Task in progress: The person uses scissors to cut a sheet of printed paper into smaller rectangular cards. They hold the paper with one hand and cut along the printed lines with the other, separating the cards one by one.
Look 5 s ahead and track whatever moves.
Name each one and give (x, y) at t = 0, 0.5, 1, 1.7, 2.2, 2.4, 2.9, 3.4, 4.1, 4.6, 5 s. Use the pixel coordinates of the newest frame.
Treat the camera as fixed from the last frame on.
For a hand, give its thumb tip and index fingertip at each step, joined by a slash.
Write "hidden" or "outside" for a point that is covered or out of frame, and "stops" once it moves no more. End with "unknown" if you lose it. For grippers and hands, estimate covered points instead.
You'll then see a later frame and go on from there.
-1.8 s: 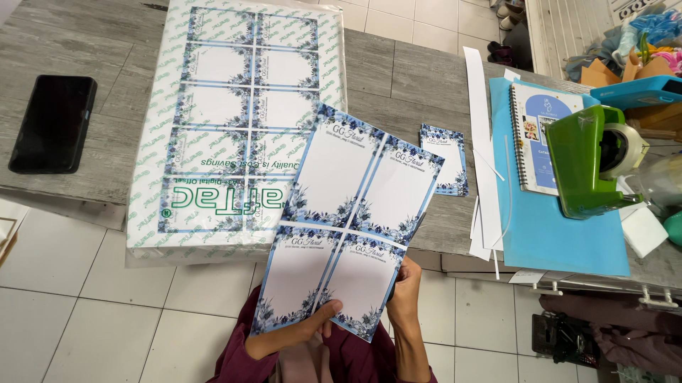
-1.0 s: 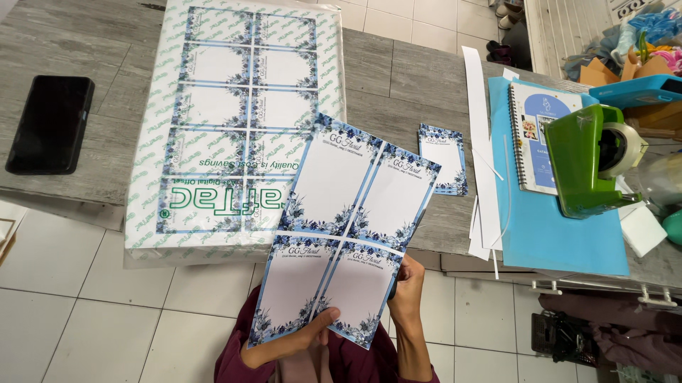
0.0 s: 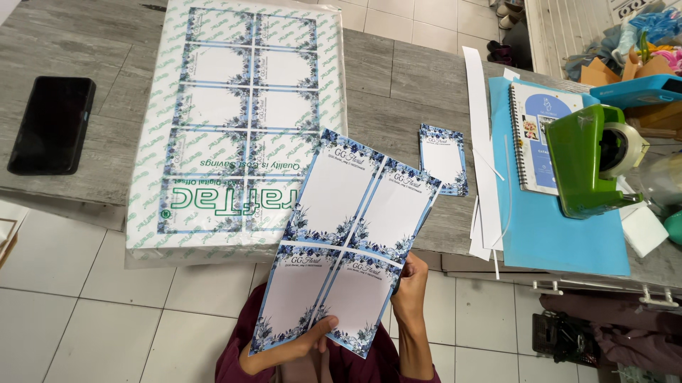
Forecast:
black-handled scissors: (402, 276) (403, 274) (406, 271) (410, 269) (407, 254) (405, 243) (408, 226) (387, 189) (445, 246) (393, 204) (393, 216)
blue floral printed card sheet: (344, 249) (345, 252) (345, 254) (346, 257) (336, 253) (333, 248) (329, 245) (288, 218) (277, 212) (288, 212) (291, 211)
thin white paper trimming: hidden hidden hidden hidden hidden hidden hidden (379, 183) (391, 195) hidden hidden
left hand: (339, 329)/(319, 345) (339, 326)/(317, 352) (337, 327)/(315, 352) (336, 326)/(315, 352) (332, 322)/(310, 350) (332, 321)/(311, 346) (327, 317)/(312, 340) (311, 285)/(312, 323) (307, 278)/(309, 312) (313, 281)/(319, 314) (315, 281)/(320, 315)
right hand: (385, 265)/(385, 275) (380, 263)/(382, 269) (384, 263)/(388, 266) (384, 258)/(388, 253) (384, 248)/(388, 249) (387, 238)/(392, 249) (383, 226)/(380, 227) (362, 196)/(373, 204) (414, 236)/(426, 238) (407, 221)/(399, 199) (417, 235)/(406, 210)

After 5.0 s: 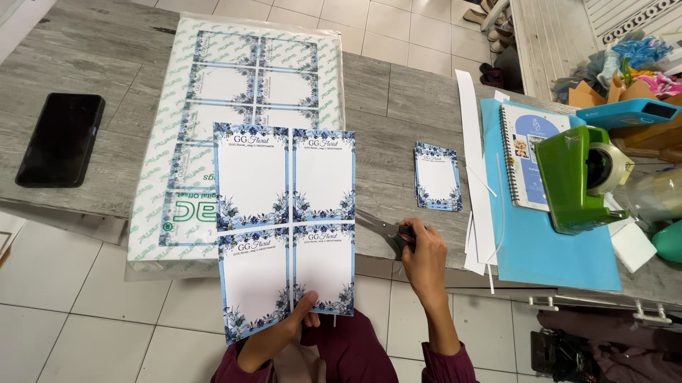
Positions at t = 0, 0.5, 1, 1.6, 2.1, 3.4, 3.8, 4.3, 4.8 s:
black-handled scissors: (390, 230) (391, 227) (444, 216) (512, 214) (362, 283) (355, 289) (355, 293) (399, 316) (552, 217)
blue floral printed card sheet: (291, 224) (290, 224) (288, 224) (278, 222) (277, 217) (280, 219) (281, 225) (275, 221) (277, 216)
thin white paper trimming: hidden hidden (442, 203) (482, 226) hidden hidden hidden hidden hidden
thin white paper trimming: hidden hidden hidden hidden (336, 312) (379, 279) (387, 301) (400, 342) hidden
right hand: (413, 249)/(402, 225) (413, 247)/(402, 226) (443, 230)/(446, 214) (485, 213)/(509, 215) (352, 286)/(358, 265) (348, 299)/(350, 292) (356, 309)/(355, 295) (393, 338)/(396, 329) (530, 224)/(541, 211)

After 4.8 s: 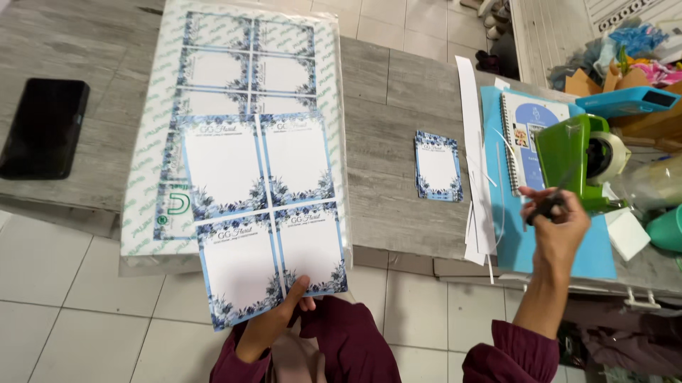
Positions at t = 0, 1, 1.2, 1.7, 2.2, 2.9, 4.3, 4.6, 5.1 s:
black-handled scissors: (551, 202) (441, 243) (392, 268) (454, 202) (478, 195) (452, 238) (353, 266) stops
blue floral printed card sheet: (271, 210) (269, 196) (285, 178) (347, 192) (350, 161) (341, 156) (364, 177) (362, 175) (360, 173)
left hand: (306, 279)/(312, 312) (310, 273)/(312, 265) (322, 286)/(331, 257) (311, 275)/(311, 277) (275, 227)/(275, 206) (331, 217)/(337, 229) (347, 237)/(350, 236) (346, 234)/(347, 232) (343, 232)/(346, 234)
right hand: (529, 209)/(540, 196) (416, 241)/(439, 220) (363, 278)/(374, 259) (426, 216)/(430, 207) (433, 202)/(453, 197) (417, 231)/(434, 226) (327, 282)/(335, 267) (327, 281)/(335, 269) (328, 278)/(357, 265)

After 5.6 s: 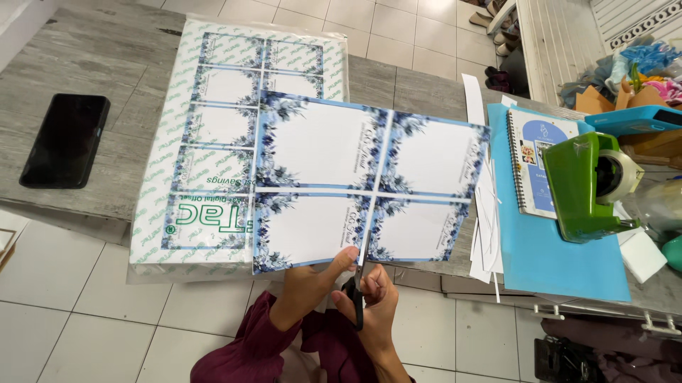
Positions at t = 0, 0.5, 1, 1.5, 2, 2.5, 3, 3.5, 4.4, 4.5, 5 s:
black-handled scissors: (357, 282) (358, 285) (361, 286) (362, 285) (361, 285) (362, 284) (362, 288) (362, 288) (371, 272) stops
blue floral printed card sheet: (374, 194) (376, 196) (377, 198) (379, 201) (372, 200) (377, 206) (377, 210) (377, 210) (381, 216) stops
left hand: (352, 251)/(355, 263) (355, 254)/(358, 271) (357, 257)/(359, 276) (354, 263)/(327, 285) (347, 262)/(348, 245) (347, 265)/(345, 255) (348, 267)/(333, 292) (348, 263)/(324, 292) (351, 268)/(352, 257) stops
right hand: (333, 291)/(373, 294) (335, 288)/(375, 295) (339, 286)/(378, 299) (343, 283)/(381, 298) (341, 283)/(379, 296) (342, 279)/(380, 295) (343, 278)/(379, 292) (343, 279)/(383, 297) (345, 283)/(385, 288) (344, 283)/(383, 284) (346, 285)/(391, 287)

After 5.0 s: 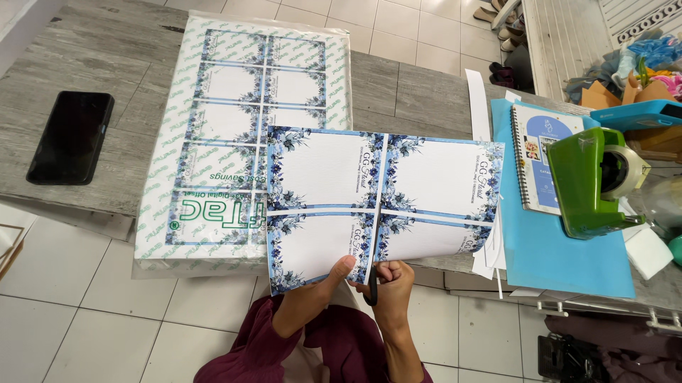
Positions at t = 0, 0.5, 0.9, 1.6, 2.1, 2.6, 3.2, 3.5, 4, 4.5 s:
black-handled scissors: (373, 269) (365, 290) (358, 286) (349, 271) (370, 281) (370, 269) (375, 262) (375, 266) (370, 268) (370, 268)
blue floral printed card sheet: (377, 211) (327, 177) (350, 187) (342, 189) (326, 190) (364, 208) (383, 224) (381, 226) (376, 225) (375, 230)
left hand: (351, 262)/(351, 249) (320, 234)/(290, 273) (320, 239)/(290, 275) (319, 260)/(314, 254) (319, 240)/(319, 279) (330, 249)/(303, 287) (343, 266)/(349, 266) (346, 274)/(347, 291) (346, 274)/(347, 291) (346, 277)/(343, 296)
right hand: (347, 280)/(392, 283) (367, 332)/(358, 291) (368, 328)/(343, 289) (336, 304)/(325, 280) (370, 316)/(347, 298) (369, 303)/(344, 280) (347, 271)/(349, 252) (348, 264)/(352, 258) (348, 262)/(352, 257) (352, 260)/(351, 255)

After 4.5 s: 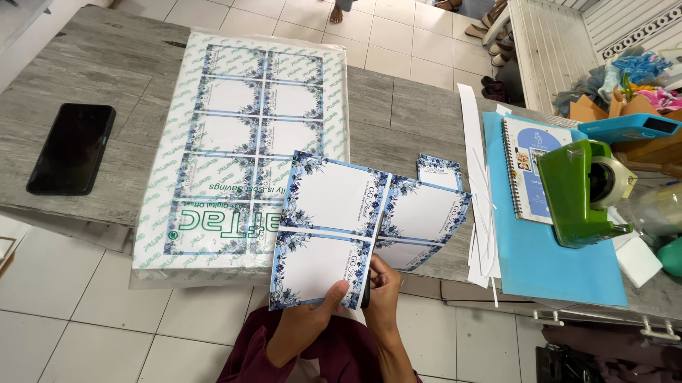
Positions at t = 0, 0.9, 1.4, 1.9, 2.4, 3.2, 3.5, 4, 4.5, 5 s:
black-handled scissors: (368, 277) (369, 271) (367, 266) (366, 254) (365, 243) (414, 233) (406, 264) (391, 279) (483, 299) (509, 303)
blue floral printed card sheet: (373, 238) (368, 242) (364, 241) (355, 234) (345, 230) (286, 208) (303, 212) stops
two-card blue floral paper piece: hidden hidden hidden hidden hidden (376, 216) (377, 216) (375, 234) (406, 249) (391, 276)
left hand: (344, 286)/(342, 305) (345, 293)/(342, 314) (344, 293)/(340, 315) (344, 288)/(340, 309) (344, 284)/(338, 309) (311, 247)/(318, 258) (322, 249)/(340, 260) (336, 280)/(355, 288) (338, 270)/(358, 269) (352, 296)/(352, 255)
right hand: (350, 268)/(349, 264) (348, 261)/(345, 252) (347, 256)/(343, 248) (345, 244)/(341, 239) (343, 234)/(341, 224) (388, 233)/(403, 226) (389, 274)/(403, 246) (396, 279)/(391, 263) (447, 291)/(467, 274) (458, 296)/(484, 278)

